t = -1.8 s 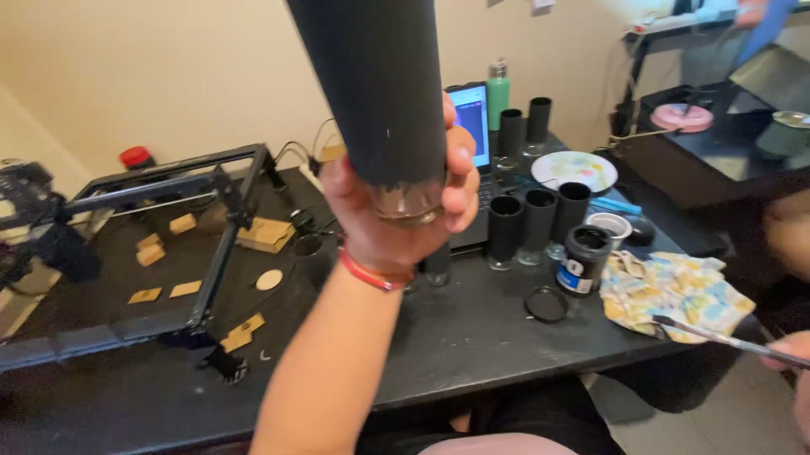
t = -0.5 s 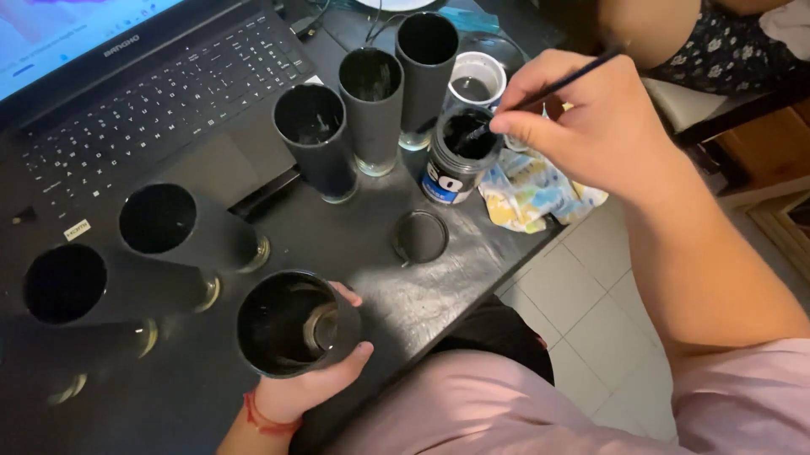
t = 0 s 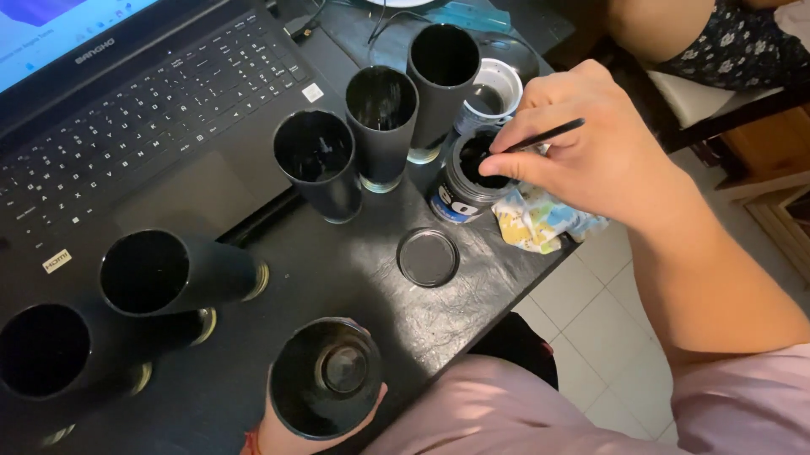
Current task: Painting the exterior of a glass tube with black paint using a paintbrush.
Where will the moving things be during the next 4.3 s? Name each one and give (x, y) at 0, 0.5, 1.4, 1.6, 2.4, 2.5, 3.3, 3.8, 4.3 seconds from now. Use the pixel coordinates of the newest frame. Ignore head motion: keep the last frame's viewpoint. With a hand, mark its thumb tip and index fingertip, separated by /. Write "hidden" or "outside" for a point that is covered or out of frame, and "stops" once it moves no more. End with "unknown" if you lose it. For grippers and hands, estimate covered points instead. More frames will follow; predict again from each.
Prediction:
tall black-painted glass: (330, 375) (333, 364) (335, 323) (340, 320) (336, 314) (338, 314) (336, 301) (326, 305) (326, 309)
black-handled paintbrush: (528, 142) (526, 148) (700, 120) (696, 169) (473, 435) outside (515, 443) (514, 424) outside
left hand: (377, 381)/(355, 336) (383, 388)/(356, 347) (366, 413)/(370, 341) (356, 430)/(362, 324) (345, 421)/(351, 319) (346, 421)/(351, 314) (352, 415)/(328, 298) (343, 413)/(307, 300) (343, 404)/(301, 304)
right hand: (473, 168)/(496, 159) (494, 167)/(504, 168) outside/(797, 87) (760, 165)/(762, 133) outside/(478, 438) outside outside (501, 427)/(462, 410) outside

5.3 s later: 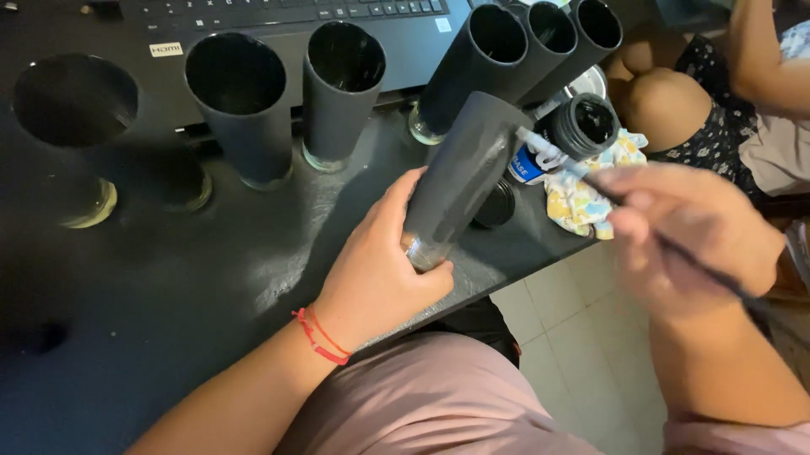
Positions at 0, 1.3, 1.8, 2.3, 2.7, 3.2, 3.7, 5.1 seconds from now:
tall black-painted glass: (462, 179) (473, 202) (475, 196) (476, 197) (476, 202) (469, 188) stops
black-handled paintbrush: (658, 238) (599, 355) (681, 259) (683, 273) (632, 326) (615, 309) (613, 295) (777, 133)
left hand: (443, 266)/(428, 174) (430, 288)/(458, 240) (445, 288)/(443, 210) (452, 282)/(444, 199) (453, 285)/(441, 201) (447, 271)/(439, 196) (438, 264)/(423, 180) (441, 269)/(442, 218)
right hand: (626, 259)/(643, 262) (605, 352)/(583, 318) (722, 299)/(634, 242) (714, 313)/(629, 260) (615, 334)/(617, 311) (621, 348)/(590, 318) (605, 338)/(592, 325) (809, 125)/(774, 131)

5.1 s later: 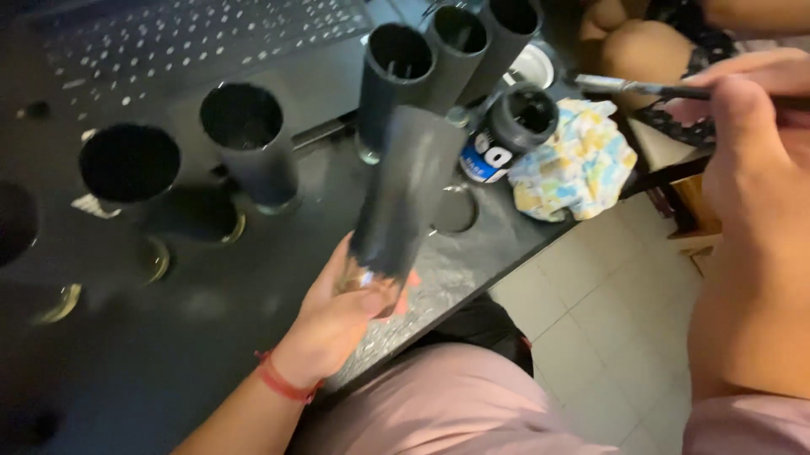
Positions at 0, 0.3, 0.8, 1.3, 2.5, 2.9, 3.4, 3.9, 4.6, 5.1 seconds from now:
black-handled paintbrush: (702, 92) (656, 73) (584, 82) (577, 89) (589, 234) (555, 340) (584, 281) (584, 271) (546, 335) (612, 235)
left hand: (387, 298)/(389, 241) (373, 292)/(390, 244) (372, 307)/(392, 242) (377, 307)/(392, 241) (389, 305)/(407, 284) (403, 303)/(398, 270) (404, 309)/(404, 272) (405, 300)/(390, 269) (399, 294)/(381, 246) (403, 297)/(387, 251)
right hand: (730, 80)/(702, 89) (600, 76)/(611, 80) (536, 97)/(559, 106) (529, 103)/(550, 89) (613, 258)/(610, 227) (540, 339)/(531, 300) (599, 310)/(572, 284) (601, 293)/(552, 237) (566, 339)/(549, 319) (579, 251)/(581, 235)

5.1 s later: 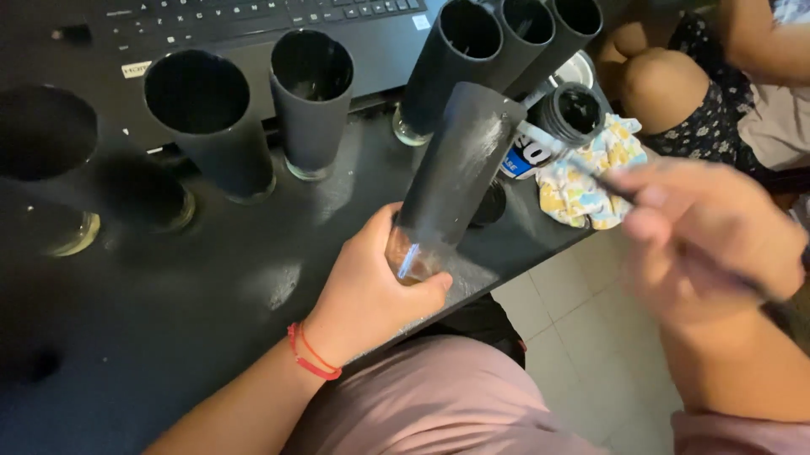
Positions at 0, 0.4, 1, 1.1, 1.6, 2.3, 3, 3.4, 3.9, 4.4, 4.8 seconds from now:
tall black-painted glass: (453, 181) (457, 193) (457, 192) (460, 193) (461, 193) (449, 190) (451, 195) (453, 191) (454, 188) (452, 188) (459, 202)
black-handled paintbrush: (677, 240) (701, 199) (695, 200) (703, 183) (697, 199) (680, 224) (615, 337) (609, 331) (631, 276) stops
left hand: (444, 280)/(429, 235) (446, 286)/(431, 235) (447, 288)/(433, 238) (449, 286)/(433, 237) (449, 289)/(432, 233) (430, 284)/(443, 276) (429, 294)/(440, 276) (433, 292)/(429, 269) (439, 284)/(434, 255) (434, 285)/(437, 252) (406, 271)/(455, 276)
right hand: (641, 252)/(641, 238) (715, 224)/(723, 208) (674, 202)/(693, 187) (707, 202)/(725, 183) (711, 212)/(733, 196) (692, 243)/(705, 224) (611, 324)/(579, 286) (586, 326)/(572, 297) (610, 288)/(628, 285) (611, 295)/(605, 290) (620, 284)/(622, 263)

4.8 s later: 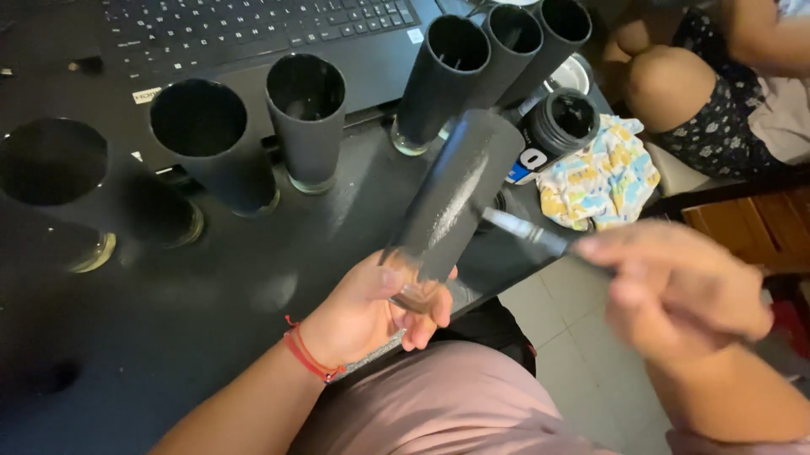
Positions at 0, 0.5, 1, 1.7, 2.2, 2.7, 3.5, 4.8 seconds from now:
tall black-painted glass: (452, 206) (456, 212) (454, 214) (459, 224) (467, 230) (463, 224) (454, 210) (445, 205)
black-handled paintbrush: (620, 272) (621, 346) (668, 236) (665, 325) (698, 282) (638, 344) (757, 145) (618, 99)
left hand: (401, 276)/(452, 279) (425, 297)/(421, 313) (424, 298)/(416, 320) (413, 323)/(408, 311) (437, 321)/(437, 301) (434, 312)/(450, 285) (435, 307)/(432, 285) (431, 296)/(436, 265)
right hand: (613, 283)/(615, 262) (600, 323)/(607, 308) (651, 248)/(660, 245) (634, 322)/(612, 269) (688, 296)/(706, 260) (644, 365)/(601, 305) (800, 182)/(761, 175) (572, 108)/(591, 120)

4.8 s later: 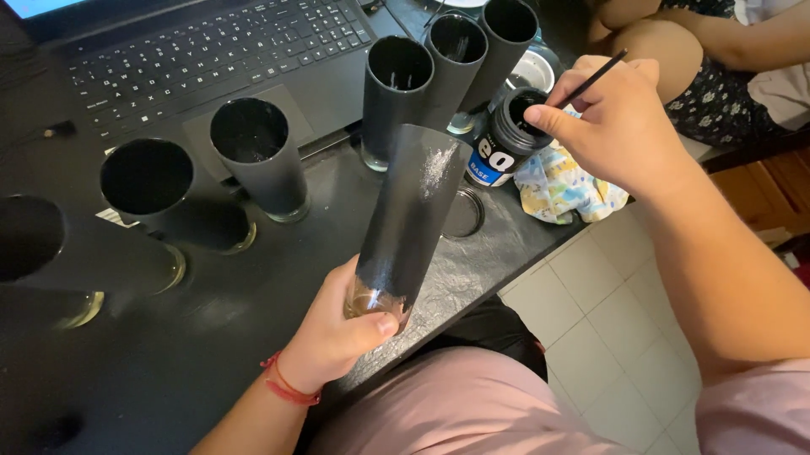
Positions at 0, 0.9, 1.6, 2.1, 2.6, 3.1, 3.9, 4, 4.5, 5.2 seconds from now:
black-handled paintbrush: (572, 95) (558, 100) (574, 95) (644, 65) (713, 99) (602, 224) (559, 333) (562, 323) (580, 284) (668, 261)
left hand: (398, 318)/(406, 285) (401, 321)/(403, 291) (401, 319)/(402, 289) (399, 320)/(402, 293) (387, 311)/(397, 302) (351, 303)/(412, 287) (361, 314)/(411, 297) (363, 317)/(410, 301) (370, 326)/(393, 327) (342, 323)/(414, 299)
right hand: (528, 109)/(549, 118) (518, 113)/(558, 140) (530, 106)/(568, 141) (657, 38)/(649, 61) (794, 68)/(778, 76) (596, 223)/(592, 210) (566, 321)/(573, 313) (561, 326)/(560, 307) (585, 280)/(571, 272) (660, 267)/(647, 242)

